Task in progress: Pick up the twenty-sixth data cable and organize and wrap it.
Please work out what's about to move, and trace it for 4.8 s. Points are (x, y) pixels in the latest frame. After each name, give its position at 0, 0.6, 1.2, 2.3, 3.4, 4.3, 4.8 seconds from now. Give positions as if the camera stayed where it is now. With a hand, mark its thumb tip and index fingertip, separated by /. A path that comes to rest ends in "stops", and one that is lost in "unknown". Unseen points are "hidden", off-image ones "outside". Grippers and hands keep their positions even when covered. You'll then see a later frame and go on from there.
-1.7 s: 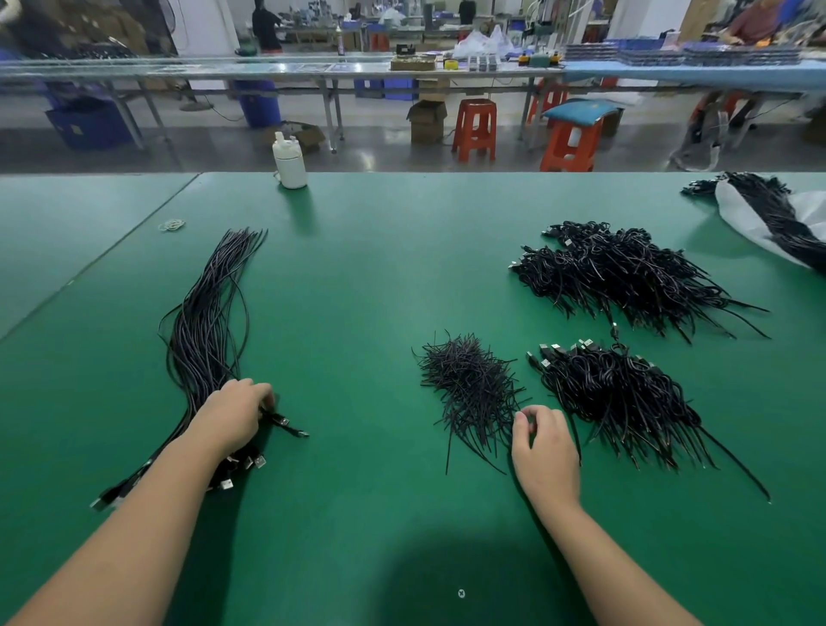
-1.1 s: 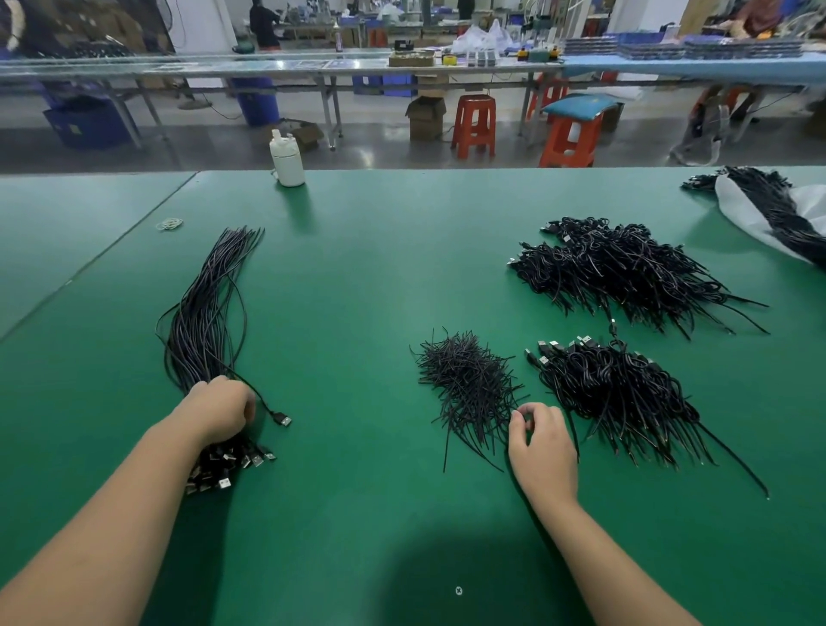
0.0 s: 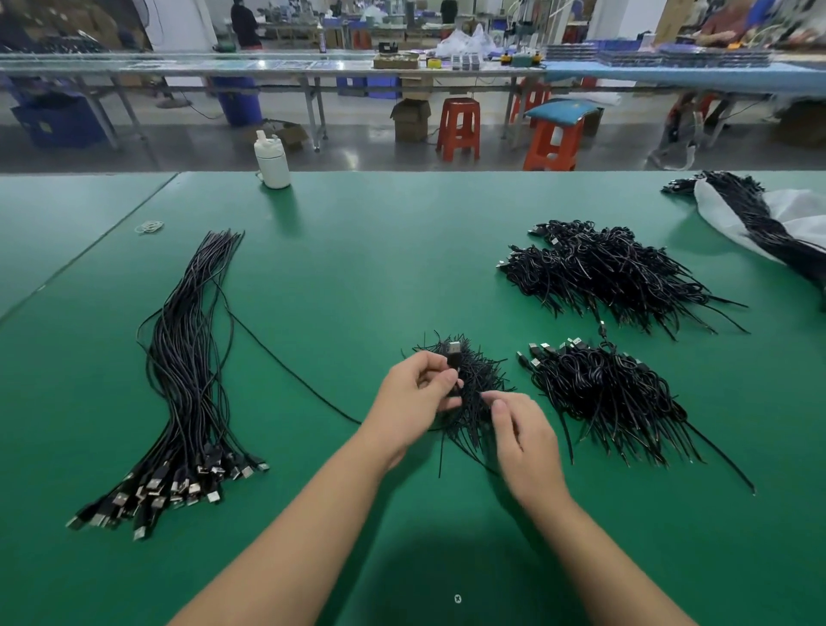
black USB data cable: (314, 391) (334, 438) (396, 480) (403, 430) (419, 388) (418, 394) (434, 416)
left hand: (451, 374)/(454, 373) (447, 374)/(477, 381) (450, 383)/(457, 435) (399, 425)/(401, 465) (414, 396)/(421, 417) (421, 355)/(436, 370) (453, 387)/(478, 405)
right hand: (499, 402)/(483, 398) (448, 395)/(436, 417) (443, 393)/(425, 418) (428, 394)/(426, 418) (458, 362)/(455, 387) (426, 416)/(416, 407) (419, 445)/(428, 417)

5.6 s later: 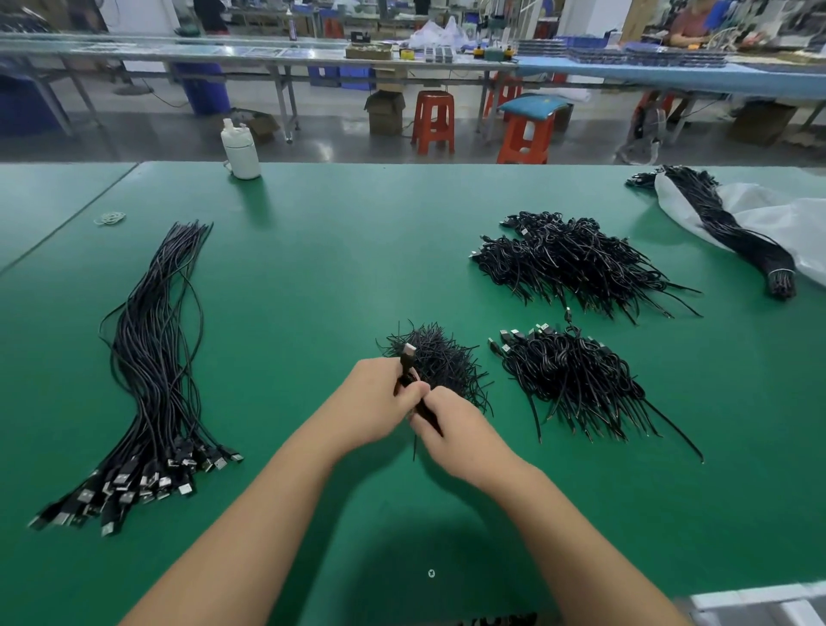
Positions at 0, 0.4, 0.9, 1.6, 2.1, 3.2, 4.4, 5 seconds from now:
black USB data cable: (423, 405) (433, 402) (457, 395) (422, 405) (437, 416) (412, 422) (445, 408) (443, 393)
black twist tie: hidden hidden (413, 435) (403, 405) hidden (422, 414) (440, 395) (436, 378)
left hand: (420, 383)/(411, 392) (426, 381)/(425, 388) (401, 438)/(392, 437) (409, 405)/(414, 413) (422, 411)/(433, 416) (428, 391)/(422, 420) (435, 392)/(433, 399) (429, 378)/(428, 386)
right hand: (412, 414)/(420, 419) (436, 393)/(441, 412) (461, 394)/(461, 422) (427, 410)/(422, 433) (429, 410)/(428, 432) (422, 431)/(441, 445) (443, 395)/(443, 401) (446, 394)/(437, 378)

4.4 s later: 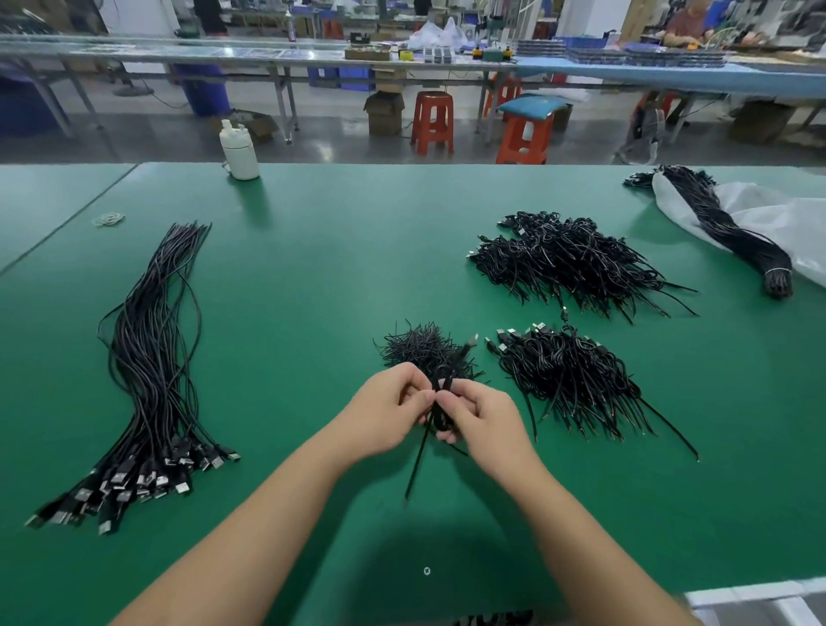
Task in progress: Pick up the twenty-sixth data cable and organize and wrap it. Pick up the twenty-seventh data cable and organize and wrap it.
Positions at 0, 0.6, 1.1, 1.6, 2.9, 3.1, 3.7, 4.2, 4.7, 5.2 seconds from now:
black USB data cable: (440, 407) (438, 392) (455, 404) (447, 403) (448, 394) (473, 377) (570, 346) stops
black USB data cable: hidden hidden hidden hidden hidden hidden hidden hidden (191, 349) (257, 351)
black twist tie: (435, 394) (431, 377) (443, 378) (441, 382) (446, 386) (470, 368) hidden hidden hidden hidden
left hand: (431, 392)/(428, 398) (424, 378)/(423, 385) (434, 380)/(437, 386) (413, 394)/(427, 395) (437, 383)/(436, 389) (431, 376)/(434, 382) (332, 405)/(341, 403) (304, 406)/(315, 404) (240, 439)/(241, 433) (366, 400)/(367, 403)
right hand: (438, 394)/(438, 400) (441, 393)/(432, 377) (447, 378)/(435, 377) (443, 376)/(436, 411) (452, 384)/(446, 404) (471, 364)/(469, 389) (562, 324)/(586, 328) (473, 400)/(486, 385) (485, 397)/(486, 398) (461, 385)/(442, 383)

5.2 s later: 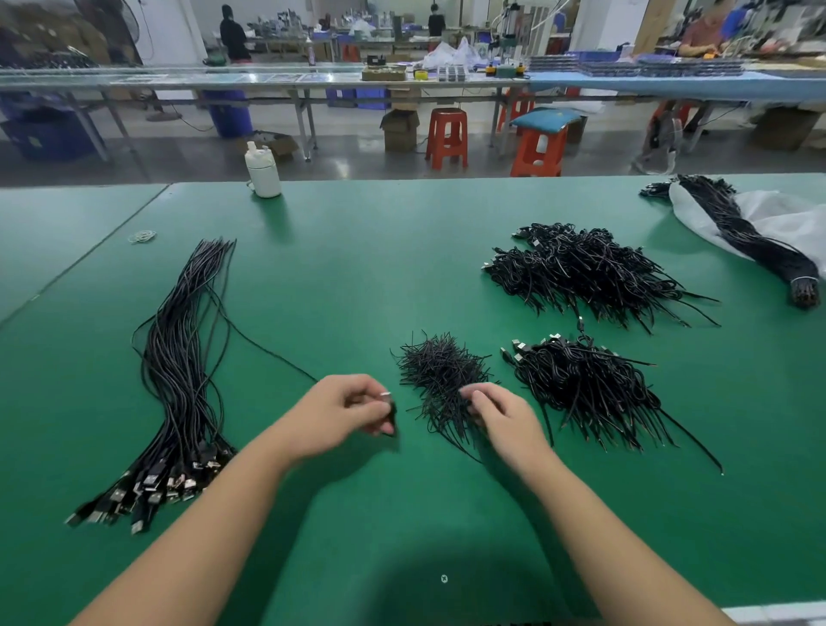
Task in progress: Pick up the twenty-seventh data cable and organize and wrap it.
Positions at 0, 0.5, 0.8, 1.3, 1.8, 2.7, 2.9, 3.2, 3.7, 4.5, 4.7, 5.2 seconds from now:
black USB data cable: (281, 359) (332, 459) (343, 460) (455, 467) (462, 478) (430, 422) (441, 427) (437, 411) (407, 384) (459, 401) (448, 393) (425, 397)
left hand: (384, 408)/(386, 410) (427, 376)/(449, 381) (414, 362)/(448, 369) (426, 424)/(424, 457) (421, 386)/(437, 385) (414, 341)/(443, 355) (441, 408)/(457, 440) (434, 411)/(432, 447) (393, 346)/(427, 344) (455, 398)/(456, 425) (442, 370)/(465, 383) (423, 351)/(442, 364)
right hand: (477, 394)/(458, 391) (417, 397)/(404, 422) (411, 403)/(401, 427) (459, 366)/(464, 400) (460, 375)/(465, 404) (440, 395)/(452, 431) (452, 385)/(467, 418) (443, 394)/(450, 421) (431, 410)/(432, 444) (472, 376)/(466, 399) (459, 389)/(457, 416) (446, 422)/(434, 424)

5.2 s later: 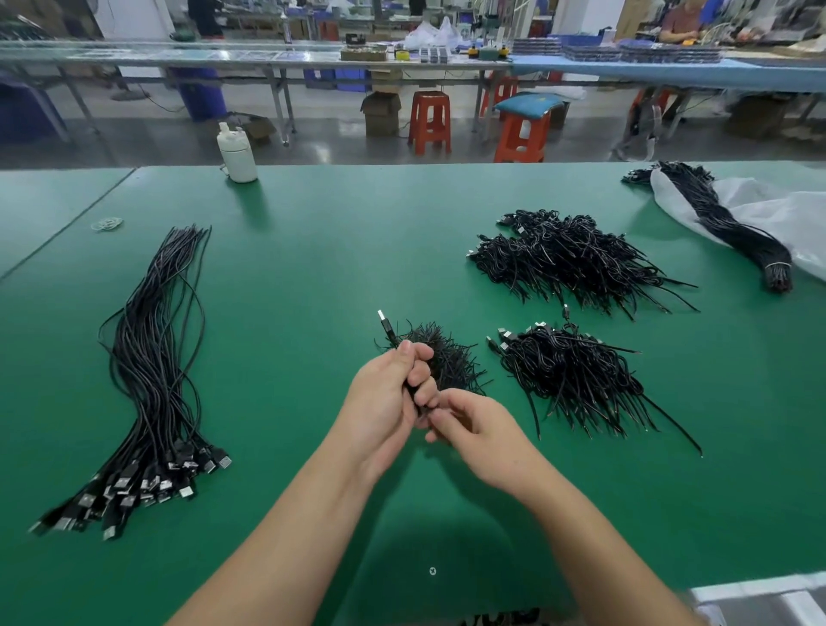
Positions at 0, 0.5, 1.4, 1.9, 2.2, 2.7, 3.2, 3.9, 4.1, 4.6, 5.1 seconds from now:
black USB data cable: (412, 390) (432, 404) (436, 402) (431, 409) (476, 412) (486, 415) (487, 416) (451, 418) (450, 414) (450, 413) (443, 424)
black twist tie: hidden hidden hidden hidden hidden hidden (422, 389) (431, 397) (439, 404) (448, 416) (444, 423)
left hand: (409, 342)/(429, 356) (444, 365)/(462, 385) (455, 396)/(429, 409) (441, 411)/(429, 419) (433, 401)/(438, 398) (412, 383)/(420, 385) (425, 384)/(416, 390) (429, 398)/(437, 397) (442, 404)/(446, 403) (441, 428)/(438, 425) (436, 407)/(443, 417)
right hand: (433, 415)/(420, 417) (419, 418)/(429, 412) (446, 415)/(435, 415) (435, 429)/(415, 398) (475, 421)/(471, 442) (488, 427)/(496, 452) (487, 428)/(495, 454) (452, 432)/(444, 447) (453, 425)/(451, 445) (455, 417)/(455, 443) (446, 421)/(436, 444)

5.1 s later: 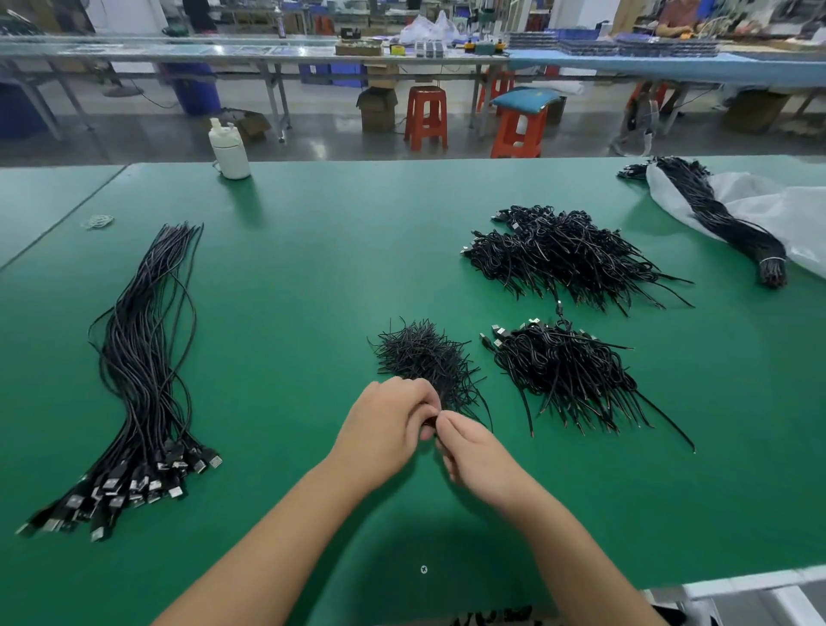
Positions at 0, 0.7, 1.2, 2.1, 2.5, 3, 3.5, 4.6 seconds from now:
black USB data cable: (434, 422) (424, 439) (424, 434) (424, 429) (429, 412) (432, 409) (440, 390) (456, 413)
black twist tie: (435, 421) (429, 431) (428, 425) (424, 422) (425, 405) (428, 393) (436, 386) (449, 392)
left hand: (427, 405)/(434, 415) (429, 430)/(424, 432) (432, 400)/(426, 432) (420, 425)/(423, 430) (423, 406)/(423, 413) (417, 392)/(418, 397) (428, 387)/(428, 391) (422, 400)/(435, 397)
right hand: (437, 420)/(427, 443) (430, 441)/(433, 451) (432, 444)/(442, 450) (434, 418)/(437, 391) (439, 413)/(426, 401) (442, 399)/(434, 389) (444, 390)/(439, 385) (447, 386)/(450, 421)

